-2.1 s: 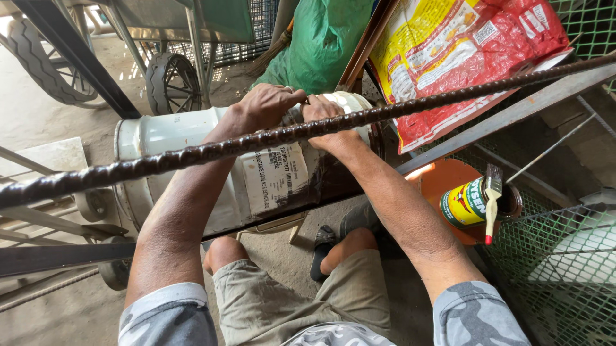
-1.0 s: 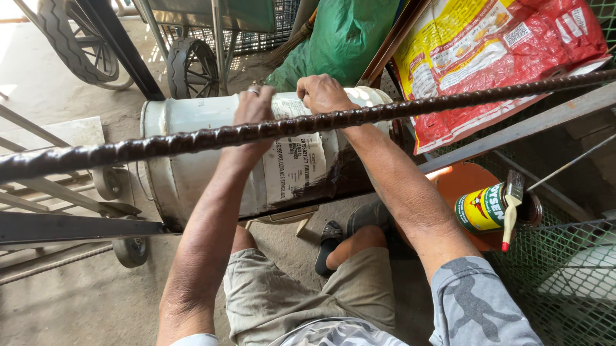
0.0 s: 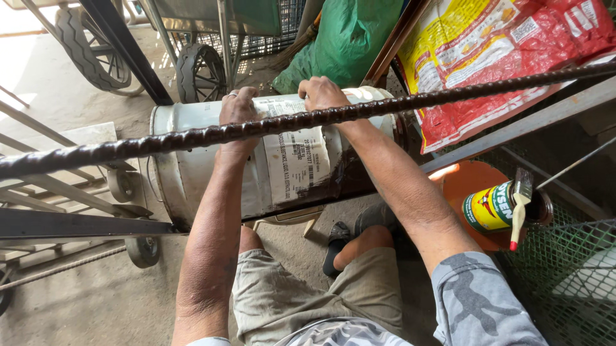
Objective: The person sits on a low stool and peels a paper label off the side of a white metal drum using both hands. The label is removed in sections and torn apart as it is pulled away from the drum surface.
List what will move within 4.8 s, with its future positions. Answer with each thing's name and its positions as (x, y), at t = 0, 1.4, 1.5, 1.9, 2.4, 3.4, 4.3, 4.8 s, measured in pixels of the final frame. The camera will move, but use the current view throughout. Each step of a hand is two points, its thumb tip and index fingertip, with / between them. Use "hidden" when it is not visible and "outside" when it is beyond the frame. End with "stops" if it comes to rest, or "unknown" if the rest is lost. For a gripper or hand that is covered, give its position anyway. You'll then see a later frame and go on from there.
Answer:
left hand: (263, 112)/(256, 94) (261, 113)/(261, 105) (261, 114)/(261, 105) (262, 113)/(262, 105) (260, 111)/(262, 107) (304, 96)/(308, 97) (306, 100)/(298, 101) (309, 103)/(317, 100)
right hand: (310, 99)/(304, 97) (311, 96)/(304, 92) (319, 92)/(312, 91) (317, 95)/(316, 96) (314, 94)/(317, 96) (326, 121)/(329, 114) (323, 120)/(329, 117) (319, 126)/(323, 112)

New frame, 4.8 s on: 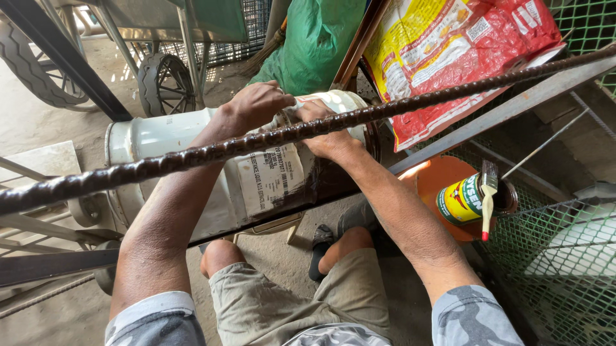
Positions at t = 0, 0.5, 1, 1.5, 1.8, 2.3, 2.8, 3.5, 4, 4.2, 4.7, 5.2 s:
left hand: (280, 108)/(288, 105) (281, 106)/(286, 103) (271, 102)/(284, 101) (279, 100)/(289, 99) (281, 103)/(286, 102) (274, 100)/(285, 101) (278, 109)/(283, 102) (279, 92)/(274, 91) (281, 104)/(278, 102) (285, 101)/(280, 101) (282, 105)/(277, 102) (276, 104)/(278, 100)

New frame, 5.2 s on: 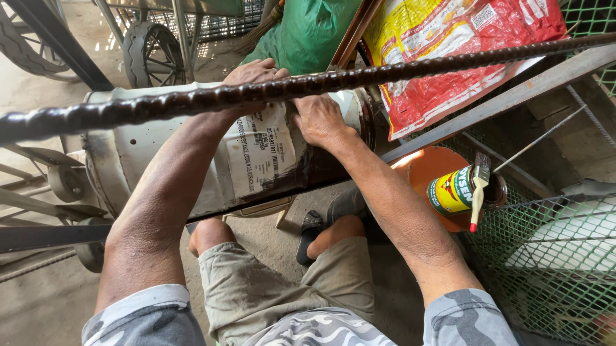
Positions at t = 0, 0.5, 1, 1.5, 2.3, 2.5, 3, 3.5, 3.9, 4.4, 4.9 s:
left hand: (274, 88)/(277, 83) (226, 86)/(215, 83) (262, 67)/(266, 73) (265, 65)/(272, 63) (256, 69)/(267, 70) (261, 68)/(263, 72) (255, 64)/(257, 69) (248, 61)/(251, 66) (270, 88)/(267, 96) (273, 89)/(276, 94) (271, 91)/(272, 93)

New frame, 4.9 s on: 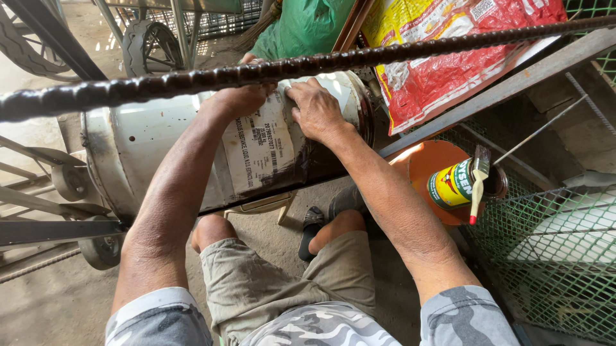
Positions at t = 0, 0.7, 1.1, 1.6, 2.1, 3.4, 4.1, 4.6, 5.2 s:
left hand: (269, 86)/(270, 88) (267, 84)/(267, 85) (276, 76)/(255, 87) (272, 101)/(269, 99) (278, 95)/(270, 97) (275, 89)/(268, 81) (277, 86)/(267, 84) (268, 87)/(260, 85) (269, 95)/(290, 91)
right hand: (296, 113)/(290, 95) (295, 113)/(289, 93) (298, 106)/(288, 91) (300, 100)/(289, 75) (298, 109)/(287, 95) (299, 103)/(294, 92) (296, 114)/(289, 93) (301, 107)/(289, 91) (302, 108)/(289, 94)

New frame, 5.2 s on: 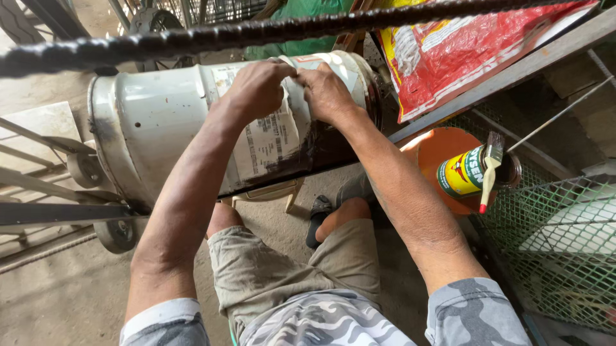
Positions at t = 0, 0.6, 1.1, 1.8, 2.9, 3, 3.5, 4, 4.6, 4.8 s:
left hand: (272, 78)/(293, 73) (272, 82)/(284, 86) (271, 84)/(281, 83) (262, 89)/(275, 88) (251, 107)/(264, 95) (252, 107)/(265, 96) (254, 101)/(263, 98) (258, 99)/(265, 95) (265, 102)/(243, 60) (244, 103)/(240, 54)
right hand: (306, 91)/(293, 77) (304, 94)/(290, 80) (304, 94)/(291, 81) (303, 98)/(290, 80) (301, 96)/(288, 78) (301, 96)/(288, 77) (302, 95)/(287, 74) (271, 106)/(272, 94) (270, 91)/(275, 96) (270, 91)/(273, 95)

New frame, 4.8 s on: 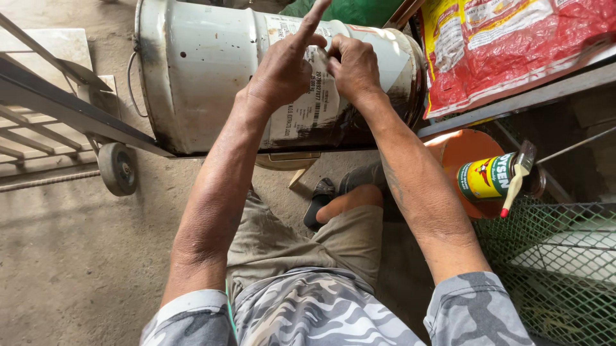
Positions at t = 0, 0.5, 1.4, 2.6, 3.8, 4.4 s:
white printed paper label: (308, 86) (310, 83) (306, 87) (299, 102) (292, 106) (296, 124)
left hand: (301, 58)/(320, 2) (291, 93)/(291, 42) (281, 93)/(279, 33) unknown
right hand: (326, 54)/(328, 59) (325, 60)/(327, 58) (316, 50)/(315, 52) (303, 78)/(305, 86) (306, 109)/(300, 104) (316, 148)/(303, 132)

